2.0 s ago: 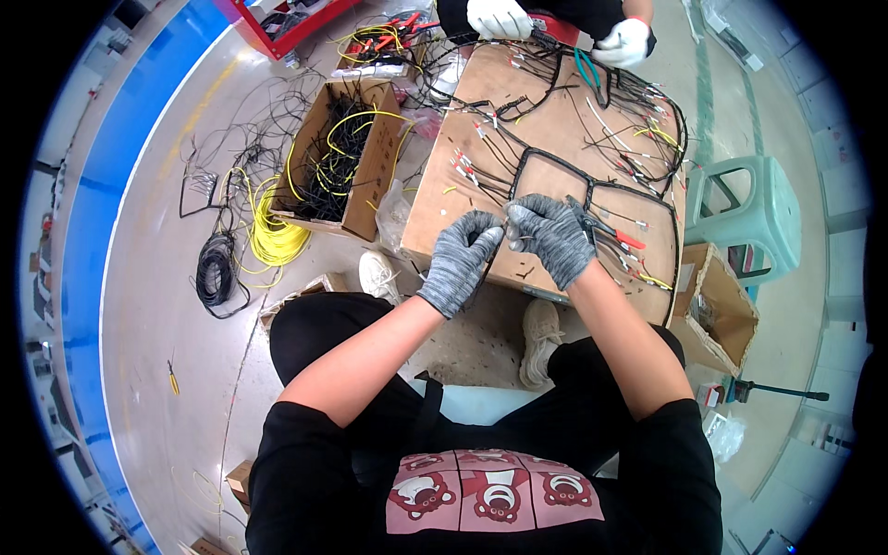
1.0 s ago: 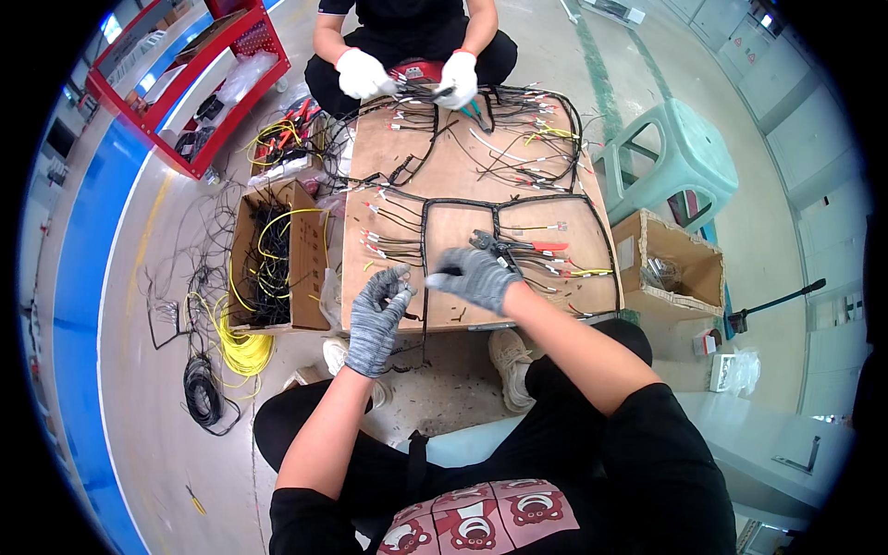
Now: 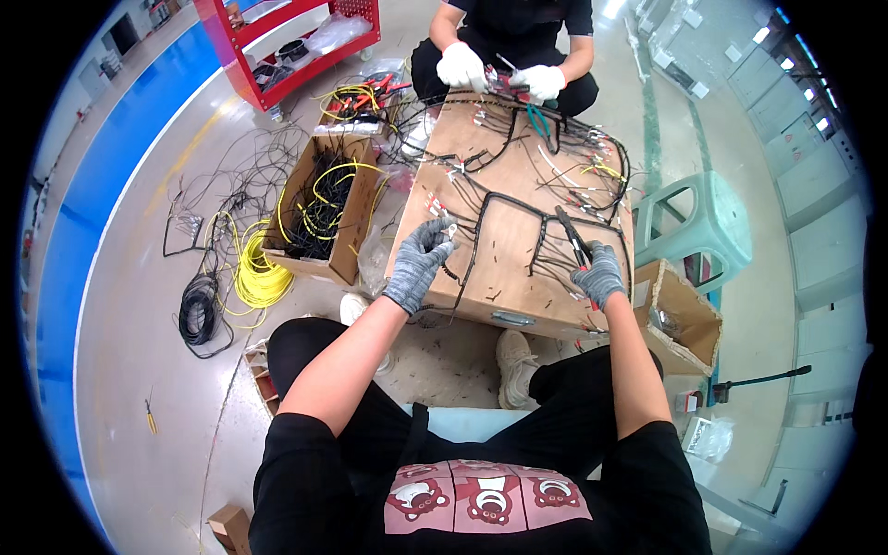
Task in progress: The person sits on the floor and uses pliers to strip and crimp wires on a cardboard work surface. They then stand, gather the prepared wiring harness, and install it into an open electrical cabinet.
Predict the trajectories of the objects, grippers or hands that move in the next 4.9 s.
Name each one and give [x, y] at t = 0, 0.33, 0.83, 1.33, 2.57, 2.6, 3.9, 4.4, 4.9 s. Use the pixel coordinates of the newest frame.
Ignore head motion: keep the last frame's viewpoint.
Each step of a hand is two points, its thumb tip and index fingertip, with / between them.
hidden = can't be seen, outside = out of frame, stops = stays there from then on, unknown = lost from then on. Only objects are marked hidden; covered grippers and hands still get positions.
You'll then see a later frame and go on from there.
red-handled crimping pliers: [574, 241] [559, 251] [527, 253] [523, 231] [491, 262] stops
left hand: [451, 247]/[450, 224] [453, 249]/[451, 227] [454, 252]/[452, 228] [454, 250]/[452, 229] [460, 252]/[463, 231] [459, 252]/[462, 231] [456, 256]/[461, 234] [464, 255]/[471, 241] [463, 254]/[470, 241]
right hand: [575, 272]/[590, 245] [547, 280]/[550, 257] [511, 278]/[520, 267] [526, 268]/[528, 241] [520, 297]/[523, 249] [519, 296]/[523, 249] [516, 285]/[512, 254] [527, 268]/[514, 236] [527, 274]/[517, 253]

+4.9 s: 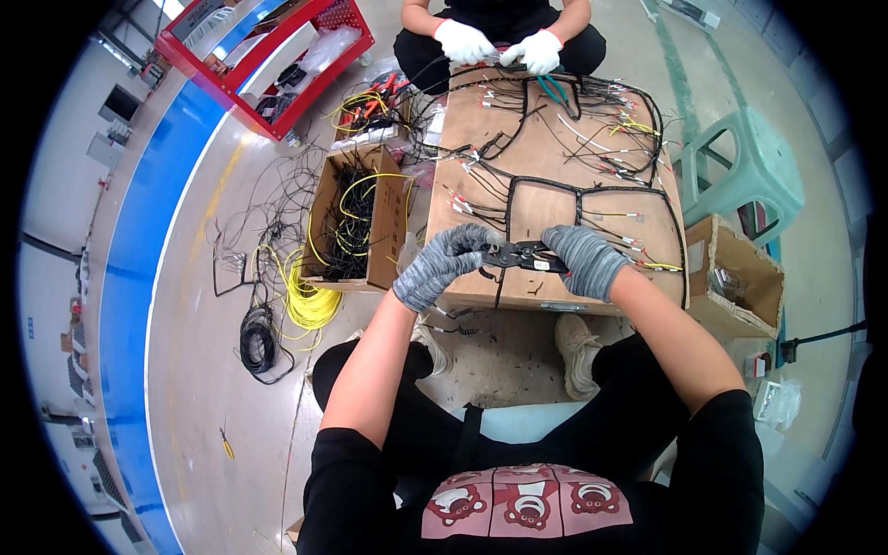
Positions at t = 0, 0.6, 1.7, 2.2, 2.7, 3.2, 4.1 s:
red-handled crimping pliers: [524, 258] [520, 245] [524, 242] [524, 242] [526, 246] [543, 245] [526, 236]
left hand: [488, 259]/[494, 241] [478, 245]/[476, 226] [482, 236]/[481, 218] [487, 236]/[486, 221] [488, 239]/[487, 222] [476, 227]/[470, 211] [490, 232]/[484, 218]
right hand: [566, 263]/[551, 242] [561, 269]/[548, 223] [563, 258]/[554, 229] [565, 257]/[551, 233] [560, 262]/[550, 234] [575, 268]/[567, 226] [564, 246]/[555, 226]

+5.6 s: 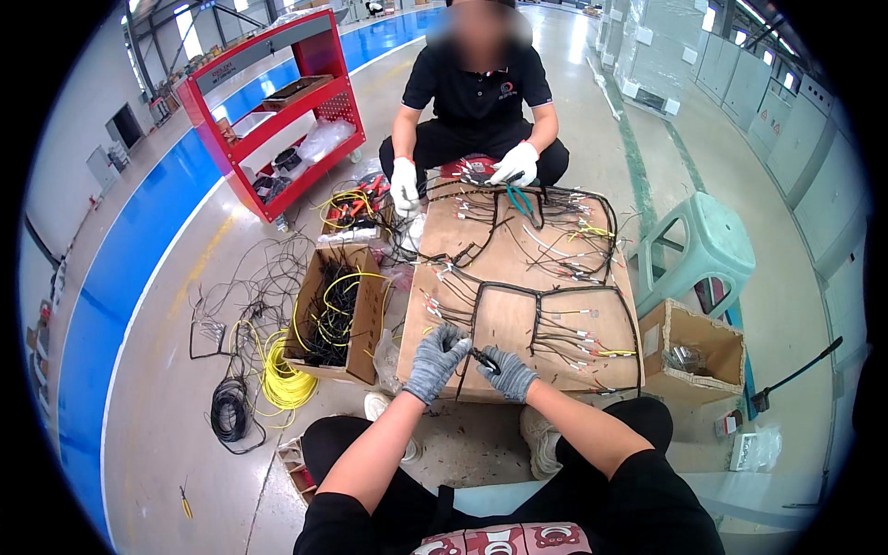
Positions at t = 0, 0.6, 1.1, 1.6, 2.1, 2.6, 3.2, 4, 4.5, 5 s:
red-handled crimping pliers: [484, 361] [495, 362] [497, 348] [487, 340] [488, 344] [527, 334] [482, 394] [263, 482] [353, 501] [305, 489]
left hand: [467, 342]/[463, 339] [467, 342]/[463, 343] [458, 336]/[457, 331] [450, 330]/[451, 333] [448, 335]/[449, 337] [442, 337]/[442, 336] [450, 429]/[445, 409] [246, 465]/[248, 458] [348, 490]/[349, 489] [285, 494]/[292, 470]
right hand: [479, 366]/[483, 357] [509, 377]/[507, 360] [515, 368]/[518, 356] [511, 359]/[512, 335] [519, 357]/[511, 340] [538, 371]/[537, 360] [497, 437]/[498, 417] [445, 510]/[431, 486] [427, 515]/[414, 509] [398, 515]/[395, 473]

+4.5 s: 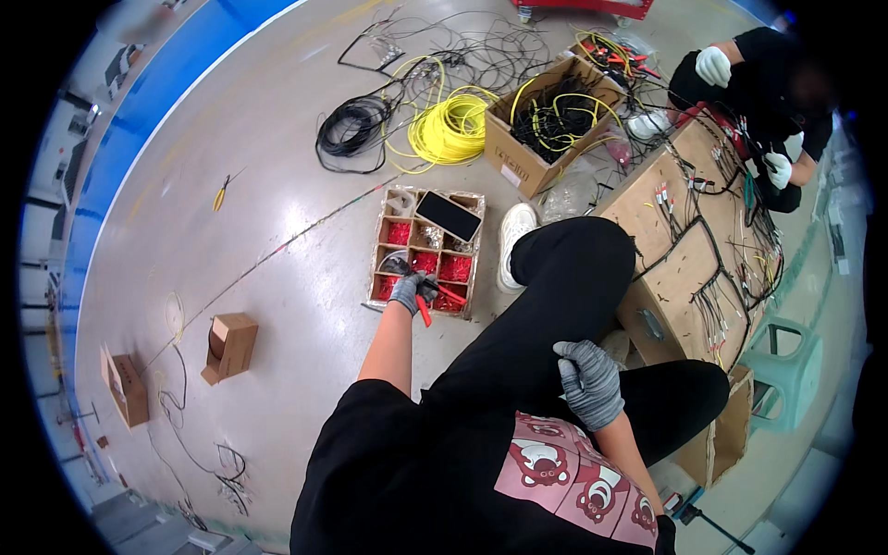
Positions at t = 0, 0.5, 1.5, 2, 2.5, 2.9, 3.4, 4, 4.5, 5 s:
red-handled crimping pliers: [418, 284] [541, 253] [544, 472] [563, 480] hidden hidden hidden hidden hidden hidden
left hand: [423, 272]/[423, 270] [526, 244]/[543, 220] [647, 380]/[657, 367] [612, 384]/[618, 370] [542, 224]/[547, 210] [438, 245]/[440, 243] [469, 285]/[462, 276] [465, 280]/[451, 278] [418, 223]/[418, 225] [644, 223]/[641, 217]
right hand: [563, 362]/[561, 348] [584, 350]/[620, 304] [531, 489]/[529, 487] [579, 474]/[581, 471] [736, 411]/[738, 405] [720, 349]/[722, 346] [720, 336]/[718, 334] [709, 323]/[708, 321] [724, 360]/[732, 363] [712, 368]/[712, 371]

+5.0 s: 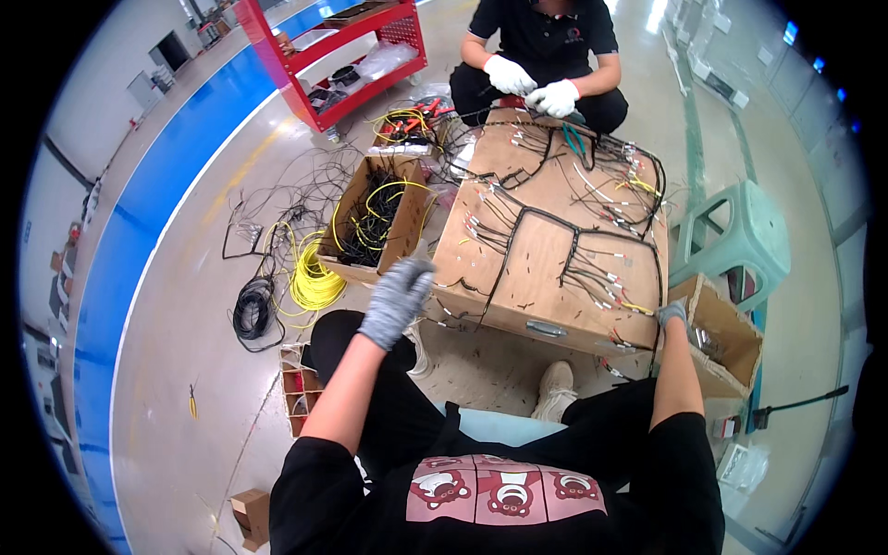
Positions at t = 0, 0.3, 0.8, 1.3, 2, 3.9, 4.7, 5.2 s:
black wiring harness: [577, 230] [579, 230] [571, 220] [530, 198] [524, 202] hidden hidden hidden
left hand: [430, 276]/[430, 272] [461, 312]/[462, 305] [497, 310]/[497, 299] [504, 250]/[502, 234] [504, 273]/[508, 251] unknown
right hand: [663, 311]/[666, 312] [657, 304]/[656, 307] [657, 275]/[653, 273] [626, 251]/[620, 252] [631, 266]/[618, 272] unknown

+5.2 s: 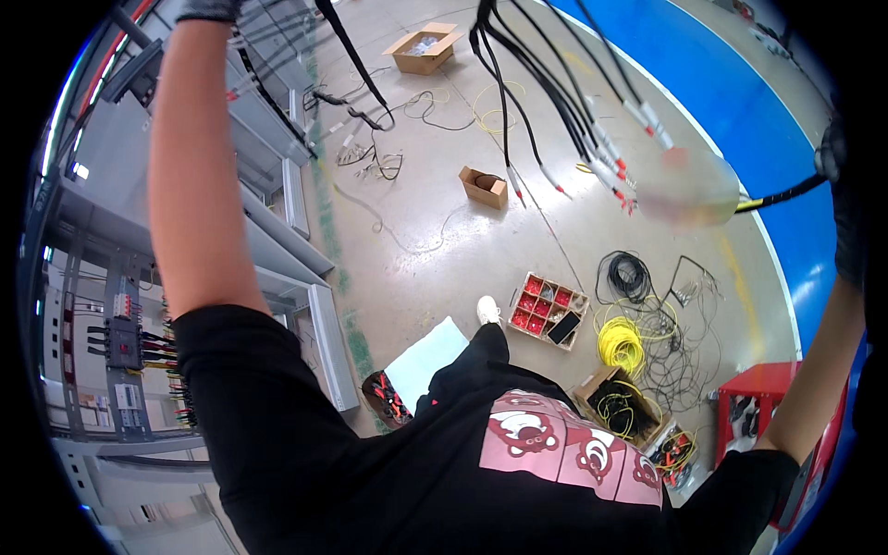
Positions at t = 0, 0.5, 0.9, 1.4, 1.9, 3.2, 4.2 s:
black wiring harness: [488, 11] [386, 65] [331, 92] [320, 48] [300, 26] outside outside
left hand: outside [315, 79]/[293, 83] [256, 130]/[241, 135] [230, 97]/[223, 97] [234, 50]/[231, 48] [257, 12]/[256, 10] outside

